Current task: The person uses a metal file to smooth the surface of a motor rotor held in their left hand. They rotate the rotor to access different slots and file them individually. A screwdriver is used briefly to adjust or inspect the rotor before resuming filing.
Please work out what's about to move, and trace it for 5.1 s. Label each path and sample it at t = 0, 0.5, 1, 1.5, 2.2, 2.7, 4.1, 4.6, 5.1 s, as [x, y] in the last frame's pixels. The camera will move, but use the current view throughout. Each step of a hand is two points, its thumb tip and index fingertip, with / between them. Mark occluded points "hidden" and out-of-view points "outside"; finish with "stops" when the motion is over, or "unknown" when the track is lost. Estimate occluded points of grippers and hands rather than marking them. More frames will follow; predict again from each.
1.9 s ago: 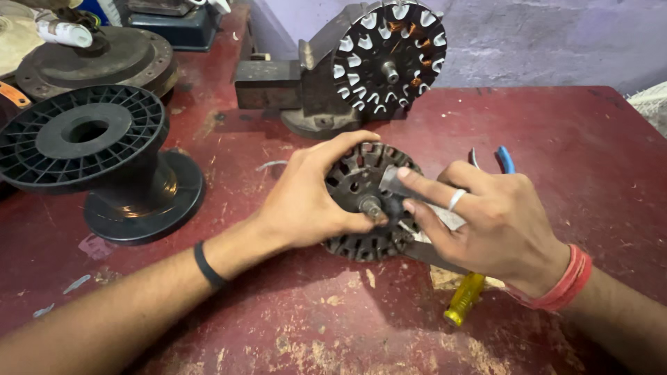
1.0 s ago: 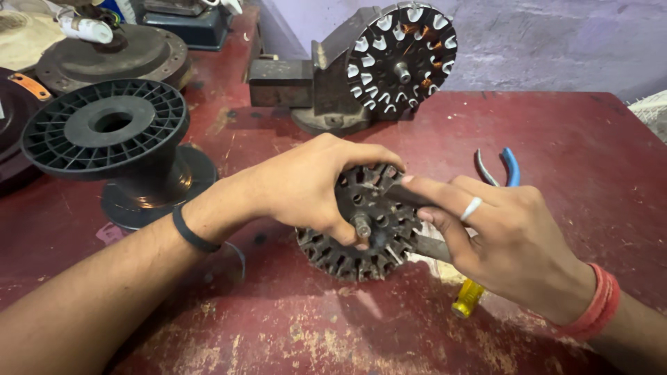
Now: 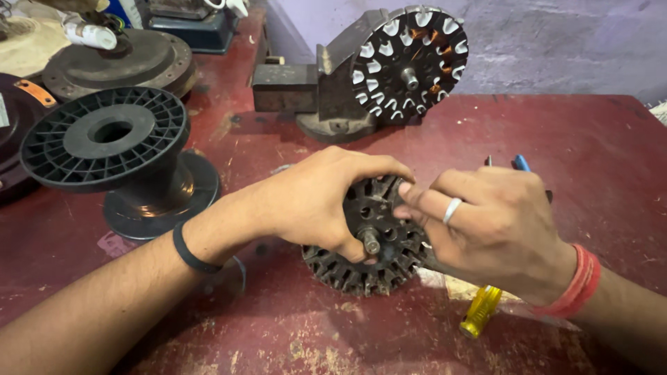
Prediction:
flat metal file: [429, 209] [431, 220] [435, 228] [435, 233] [420, 228] [432, 237] [426, 231] [427, 231] [431, 235]
right hand: [407, 211]/[402, 196] [404, 212]/[403, 200] [410, 239]/[405, 213] [446, 274]/[404, 223] [423, 266]/[392, 217] [434, 267]/[405, 228] [426, 264]/[398, 220] [418, 260]/[395, 216] [431, 261]/[406, 225]

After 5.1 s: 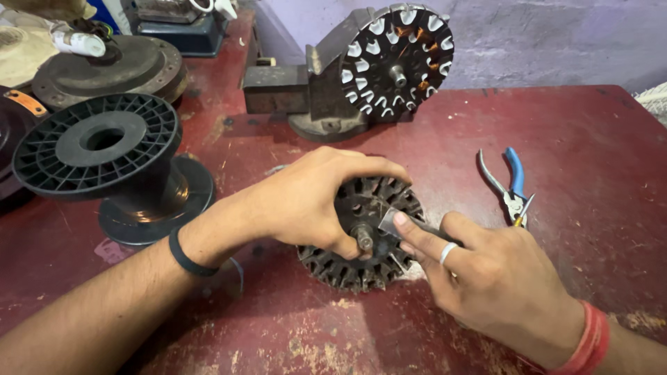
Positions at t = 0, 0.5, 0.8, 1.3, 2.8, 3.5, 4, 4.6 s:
right hand: [427, 257]/[400, 222] [418, 262]/[394, 222] [418, 258]/[396, 226] [410, 254]/[389, 219] [423, 259]/[397, 220] [423, 260]/[398, 221] [422, 261]/[396, 225] [412, 254]/[389, 220]

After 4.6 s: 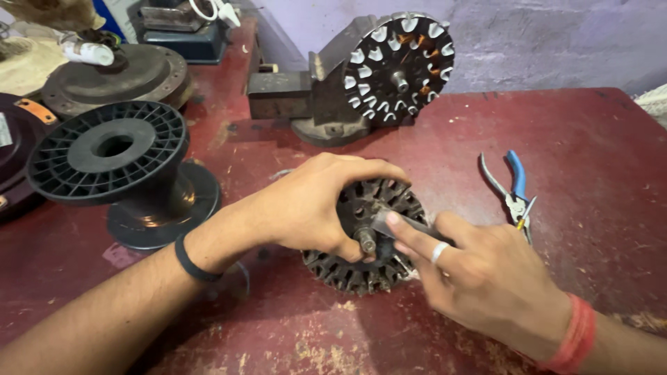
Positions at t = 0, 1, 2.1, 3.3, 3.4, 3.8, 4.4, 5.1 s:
flat metal file: [419, 231] [429, 238] [434, 227] [438, 244] [472, 224] [521, 192] [465, 217] [426, 219]
right hand: [413, 256]/[391, 223] [419, 257]/[399, 225] [420, 250]/[395, 206] [423, 263]/[404, 225] [449, 231]/[444, 197] [515, 208]/[527, 158] [463, 224]/[452, 205] [409, 223]/[396, 201]

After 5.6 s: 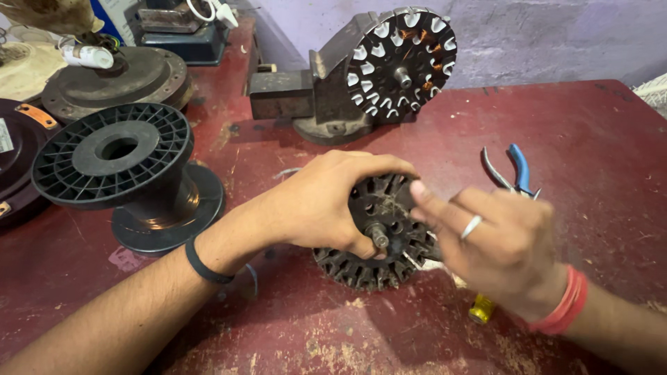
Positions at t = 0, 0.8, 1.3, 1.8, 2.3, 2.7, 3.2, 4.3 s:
flat metal file: [439, 213] [433, 226] [437, 218] [441, 209] [439, 210] [436, 220] [440, 211] [435, 222]

